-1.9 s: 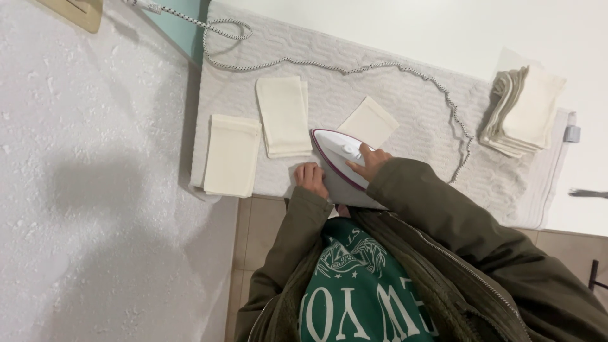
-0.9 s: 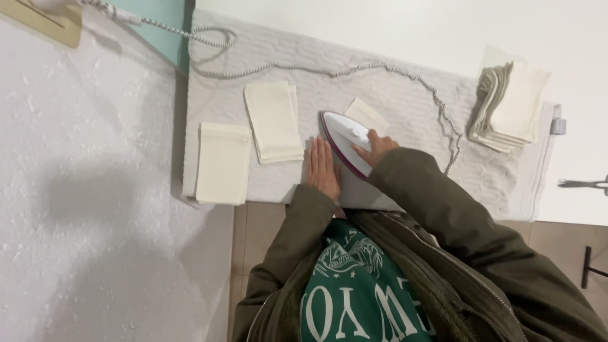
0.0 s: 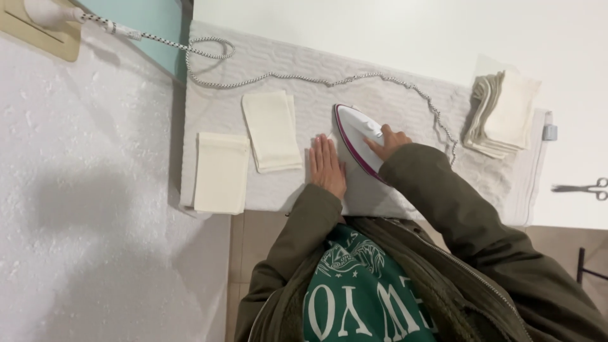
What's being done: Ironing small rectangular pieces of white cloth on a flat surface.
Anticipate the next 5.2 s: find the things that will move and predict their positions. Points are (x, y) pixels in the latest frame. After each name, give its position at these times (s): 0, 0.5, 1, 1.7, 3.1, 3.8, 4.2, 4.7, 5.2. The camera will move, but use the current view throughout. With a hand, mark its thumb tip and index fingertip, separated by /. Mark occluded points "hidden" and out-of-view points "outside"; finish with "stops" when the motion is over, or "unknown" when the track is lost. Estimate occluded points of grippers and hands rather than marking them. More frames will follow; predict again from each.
white and purple iron: (363, 138) (367, 132) (369, 130) (382, 133) (411, 133) (373, 135) (366, 136) (357, 139) (348, 144)
rectangular white cloth piece: (341, 153) (341, 153) (341, 153) (341, 153) (366, 154) (383, 132) stops
left hand: (344, 163)/(327, 141) (342, 159)/(327, 136) (343, 160)/(328, 137) (342, 160)/(328, 137) (329, 189)/(341, 179) (310, 185)/(323, 173) (312, 184)/(320, 175) (310, 182)/(317, 174) (310, 182)/(315, 173)
right hand: (364, 142)/(381, 133) (367, 133)/(385, 125) (371, 132)/(390, 125) (385, 134)/(403, 127) (416, 137)/(433, 112) (375, 137)/(387, 129) (368, 137)/(381, 128) (360, 143)/(372, 133) (353, 149)/(365, 137)

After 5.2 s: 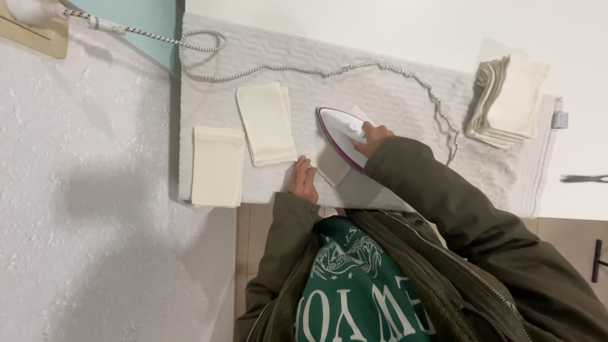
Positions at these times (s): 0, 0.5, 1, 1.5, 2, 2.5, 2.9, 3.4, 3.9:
white and purple iron: (346, 138) (340, 142) (340, 147) (337, 152) (336, 155) (334, 157) (343, 157) (390, 129) (416, 144)
left hand: (307, 177)/(312, 168) (306, 177)/(313, 167) (305, 184)/(312, 171) (311, 186)/(316, 176) (313, 186)/(317, 175) (312, 187)/(317, 176) (310, 185)/(316, 168) (316, 159)/(306, 146) (320, 167)/(316, 164)
right hand: (352, 143)/(364, 131) (345, 149)/(357, 136) (345, 155)/(356, 139) (341, 160)/(352, 147) (340, 163)/(353, 150) (339, 164)/(352, 152) (347, 164)/(360, 152) (391, 130)/(407, 125) (352, 148)/(333, 125)

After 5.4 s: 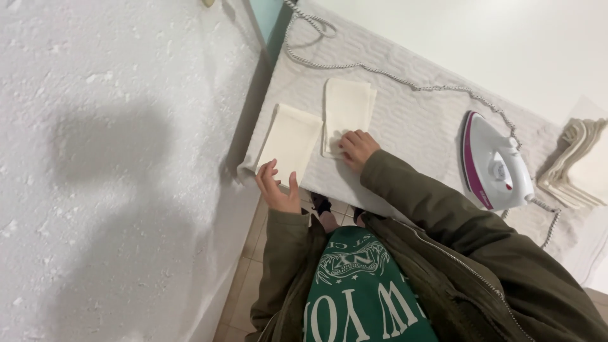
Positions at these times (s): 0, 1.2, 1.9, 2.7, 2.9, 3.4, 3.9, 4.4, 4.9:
white and purple iron: (494, 164) (494, 164) (422, 146) (394, 149) (399, 150) (401, 150) (402, 143) stops
rectangular white cloth piece: (347, 118) (389, 144) (426, 127) stops
left hand: (293, 173)/(274, 160) (361, 156)/(360, 153) (351, 160)/(347, 149) (352, 162)/(352, 161) (355, 162)/(355, 162) (356, 167)/(360, 160) stops
right hand: (344, 155)/(342, 146) (423, 131)/(426, 119) (406, 158)/(418, 155) (377, 163)/(394, 161) (380, 162)/(397, 160) (384, 161)/(400, 160) (384, 157)/(400, 158) stops

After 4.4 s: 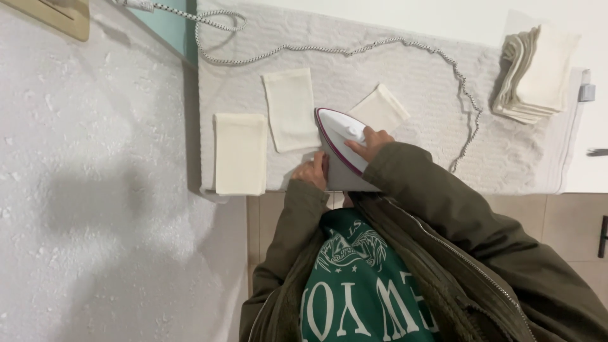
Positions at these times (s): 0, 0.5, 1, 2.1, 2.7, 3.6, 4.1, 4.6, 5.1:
white and purple iron: (347, 141) (346, 140) (350, 136) (365, 130) (367, 127) (372, 114) (372, 112) (376, 111) (380, 112)
left hand: (323, 162)/(320, 157) (319, 165)/(320, 155) (322, 162)/(318, 158) (329, 163)/(331, 151) (349, 152)/(332, 125) stops
right hand: (347, 146)/(366, 140) (348, 145)/(367, 140) (349, 141)/(369, 135) (363, 133)/(384, 129) (367, 135)/(387, 129) (371, 118)/(393, 118) (372, 113)/(393, 115) (376, 112)/(397, 112) (378, 108)/(399, 110)

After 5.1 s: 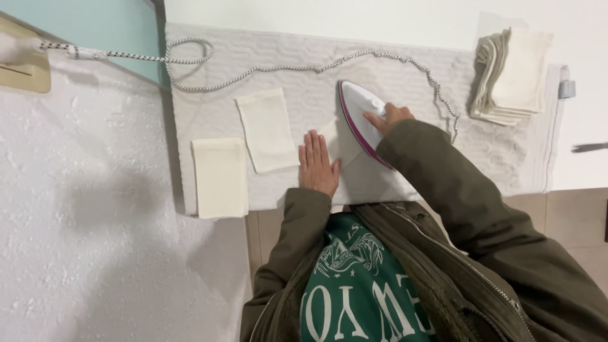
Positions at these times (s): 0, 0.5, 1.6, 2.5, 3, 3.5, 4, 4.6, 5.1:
white and purple iron: (366, 120) (398, 120) (337, 139) (335, 152) (406, 116) (421, 117) (421, 117) (403, 125) (356, 137)
rectangular white cloth piece: (340, 141) (340, 141) (340, 141) (340, 141) (340, 141) (337, 145) (337, 153) (338, 154) (326, 158)
left hand: (338, 160)/(318, 136) (338, 160)/(318, 137) (308, 182)/(308, 173) (320, 179)/(315, 191) (332, 184)/(330, 168) (322, 175)/(325, 168) (298, 159)/(296, 151) (306, 170)/(306, 157) (321, 179)/(309, 156)
right hand: (363, 116)/(385, 115) (396, 113)/(418, 117) (339, 141)/(358, 140) (334, 154)/(355, 145) (405, 108)/(427, 111) (353, 152)/(347, 137) (363, 129)/(361, 120) (400, 122)/(418, 119) (356, 140)/(373, 130)

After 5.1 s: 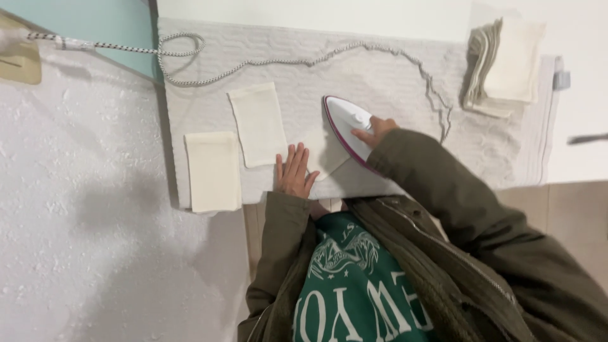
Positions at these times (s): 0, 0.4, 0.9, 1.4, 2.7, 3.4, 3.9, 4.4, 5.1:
white and purple iron: (352, 129) (337, 128) (323, 145) (325, 151) (407, 142) stops
rectangular white cloth piece: (325, 149) (325, 149) (325, 149) (325, 149) (324, 157) (231, 176) (234, 167) (225, 169) (228, 175)
left hand: (318, 172)/(306, 148) (301, 169)/(300, 155) (295, 169)/(300, 162) (300, 173)/(302, 163) (298, 164)/(292, 160) (219, 207)/(220, 195) (206, 211)/(205, 206) (220, 201)/(220, 203) (227, 197)/(215, 198)
right hand: (352, 133)/(370, 125) (338, 135)/(356, 132) (334, 175)/(325, 150) (324, 159)/(342, 152) (340, 141)/(327, 118) (238, 142)/(236, 127) (233, 135)/(231, 120) (225, 218)/(221, 201) (232, 153)/(225, 135)

